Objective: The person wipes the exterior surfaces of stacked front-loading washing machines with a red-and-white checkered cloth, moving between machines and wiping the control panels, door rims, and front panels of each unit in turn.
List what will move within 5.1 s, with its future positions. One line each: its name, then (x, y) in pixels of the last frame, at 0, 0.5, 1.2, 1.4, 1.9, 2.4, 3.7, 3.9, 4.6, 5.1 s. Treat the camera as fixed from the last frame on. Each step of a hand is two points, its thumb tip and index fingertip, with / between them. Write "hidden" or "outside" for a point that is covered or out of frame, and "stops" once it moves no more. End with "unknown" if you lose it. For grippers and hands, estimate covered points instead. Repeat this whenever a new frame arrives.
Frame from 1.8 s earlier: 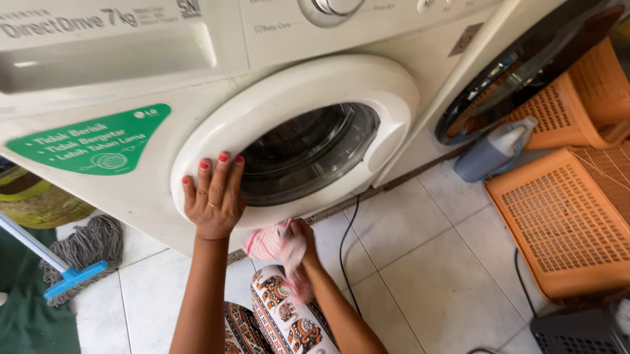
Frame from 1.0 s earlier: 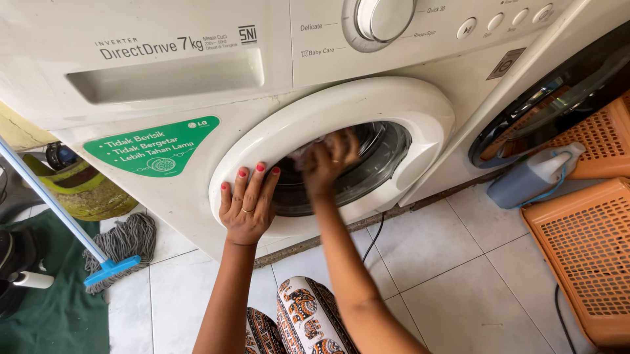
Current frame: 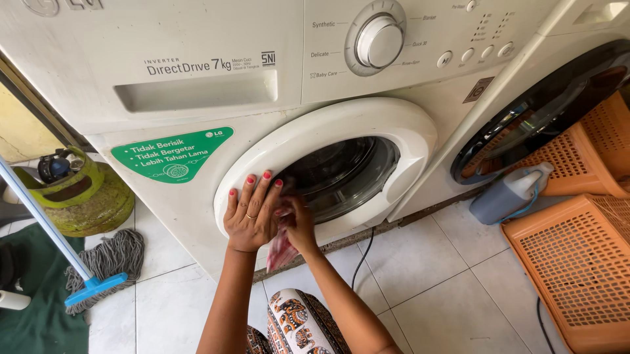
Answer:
red-and-white checkered cloth: (282, 231) (384, 119) (441, 151) (366, 230) (395, 178) (275, 221) (381, 107) (226, 190) (240, 238) (198, 169)
left hand: (275, 203)/(277, 178) (275, 200)/(276, 174) (273, 200)/(267, 179) (274, 203)/(266, 180) (274, 206)/(267, 184) (287, 218)/(271, 183) (286, 234)/(247, 174) (198, 261)/(154, 205) (190, 270)/(147, 224) (190, 237)/(158, 207)
right hand: (295, 203)/(297, 180) (386, 130)/(405, 108) (439, 137)/(458, 120) (374, 201)/(383, 196) (397, 196)/(403, 179) (269, 192)/(271, 170) (376, 127)/(395, 109) (235, 210)/(217, 197) (216, 261)/(207, 252) (203, 194)/(190, 181)

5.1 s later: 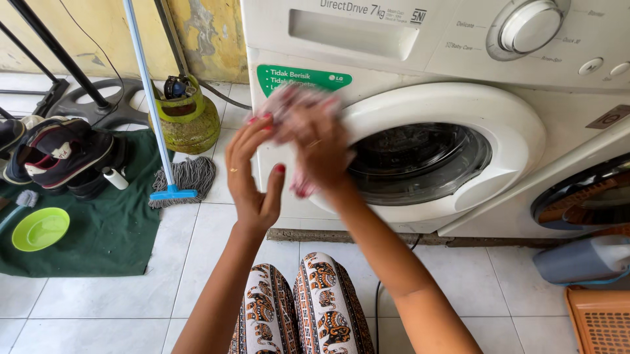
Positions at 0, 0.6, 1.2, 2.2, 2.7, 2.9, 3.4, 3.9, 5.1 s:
red-and-white checkered cloth: (295, 116) (434, 237) (346, 172) (433, 173) (436, 150) (496, 136) (487, 179) (514, 160) (363, 188)
left hand: (283, 163)/(268, 129) (346, 158)/(367, 143) (320, 159)/(331, 148) (340, 161)/(362, 149) (358, 185)/(361, 150) (357, 183)/(359, 149) stops
right hand: (292, 139)/(286, 124) (423, 222)/(414, 208) (331, 191)/(334, 172) (410, 163)/(430, 149) (438, 144)/(465, 143) (476, 135)/(512, 123) (506, 172)/(546, 163) (534, 152)/(557, 137) (368, 173)/(383, 157)

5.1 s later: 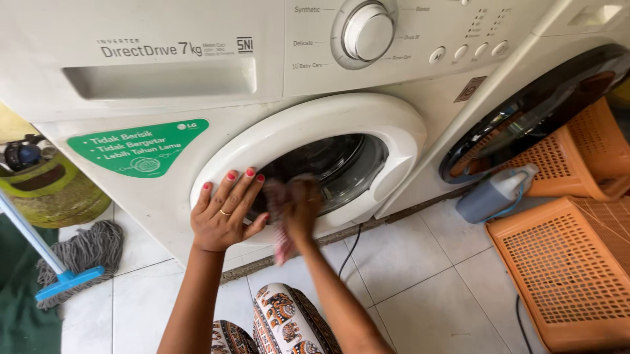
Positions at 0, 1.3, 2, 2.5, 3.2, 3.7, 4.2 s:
red-and-white checkered cloth: (283, 208) (399, 141) (256, 221) (337, 156) (182, 137) (283, 254) (396, 161)
left hand: (268, 210)/(258, 176) (279, 219)/(259, 170) (227, 219)/(208, 196) (228, 215)/(244, 193) (146, 292)/(123, 249) (257, 231)/(249, 208) (266, 211)/(241, 182)
right hand: (284, 191)/(293, 171) (411, 129)/(442, 111) (250, 238)/(238, 232) (330, 175)/(319, 153) (177, 185)/(156, 167) (288, 257)/(277, 255) (392, 176)/(395, 161)

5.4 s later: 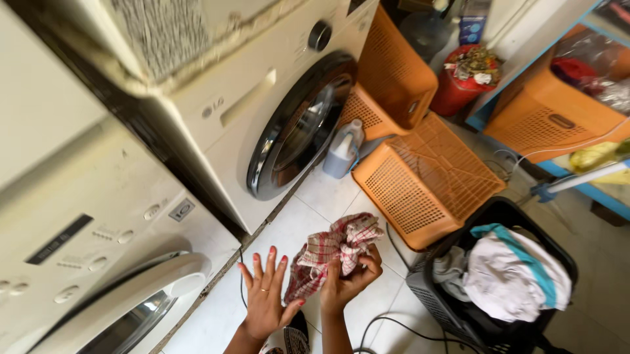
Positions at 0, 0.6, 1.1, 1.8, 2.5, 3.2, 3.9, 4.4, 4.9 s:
red-and-white checkered cloth: (333, 248) (401, 160) (299, 116) (264, 125) (224, 114) (202, 37) (231, 139) (335, 39) (307, 48)
left hand: (304, 297)/(282, 257) (379, 270)/(352, 204) (282, 188)/(236, 141) (294, 190)/(256, 178) (262, 159)/(218, 159) (256, 159)/(212, 157) (240, 185)/(222, 173) (268, 140)/(211, 136) (279, 136)/(252, 114)
right hand: (335, 258)/(360, 259) (411, 169)/(438, 153) (313, 127)/(310, 88) (277, 135)/(266, 112) (236, 139)/(216, 129) (212, 68)/(194, 58) (232, 170)/(220, 166) (322, 56)/(320, 44) (316, 76)/(307, 66)

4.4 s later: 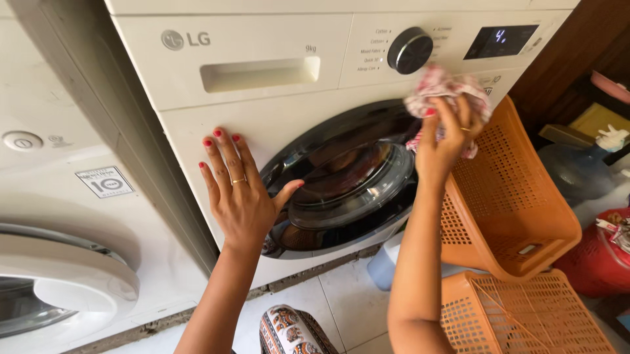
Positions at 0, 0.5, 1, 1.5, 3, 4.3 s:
red-and-white checkered cloth: (445, 98) (405, 101) (384, 109) (398, 222) (310, 238) (438, 176)
left hand: (302, 176)/(235, 136) (321, 181)/(298, 138) (320, 194)/(298, 146) (302, 197)/(289, 157) (278, 189)/(289, 175) (272, 190)/(276, 171)
right hand: (420, 114)/(422, 99) (403, 137)/(395, 121) (390, 137)/(386, 123) (435, 187)/(443, 178) (305, 240)/(319, 222) (443, 170)/(471, 157)

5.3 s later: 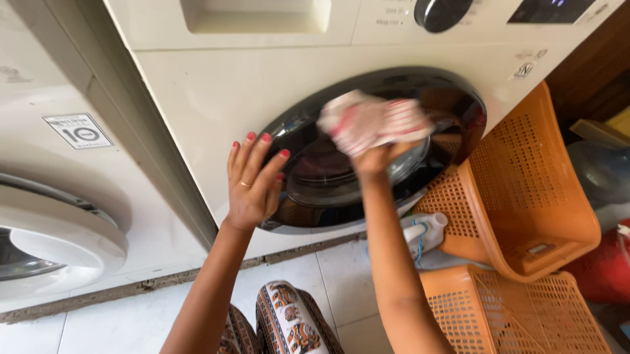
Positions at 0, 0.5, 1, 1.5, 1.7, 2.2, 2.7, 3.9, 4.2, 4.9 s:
red-and-white checkered cloth: (372, 123) (326, 203) (410, 160) (373, 140) (359, 174) (382, 161) (284, 238) (503, 141) (349, 117) (367, 102)
left hand: (275, 170)/(282, 150) (277, 173)/(296, 156) (274, 173)/(297, 157) (279, 173)/(298, 158) (280, 175)/(299, 158) (293, 191)/(302, 162) (288, 201)/(297, 168) (278, 194)/(289, 175) (282, 196)/(278, 174) (282, 186)/(288, 167)
right hand: (379, 136)/(413, 106) (320, 209)/(320, 192) (389, 159)/(390, 140) (367, 142)/(373, 123) (354, 168)/(372, 149) (368, 167)/(376, 146) (242, 235)/(239, 220) (490, 153)/(512, 141) (345, 159)/(349, 150) (343, 137)/(331, 125)

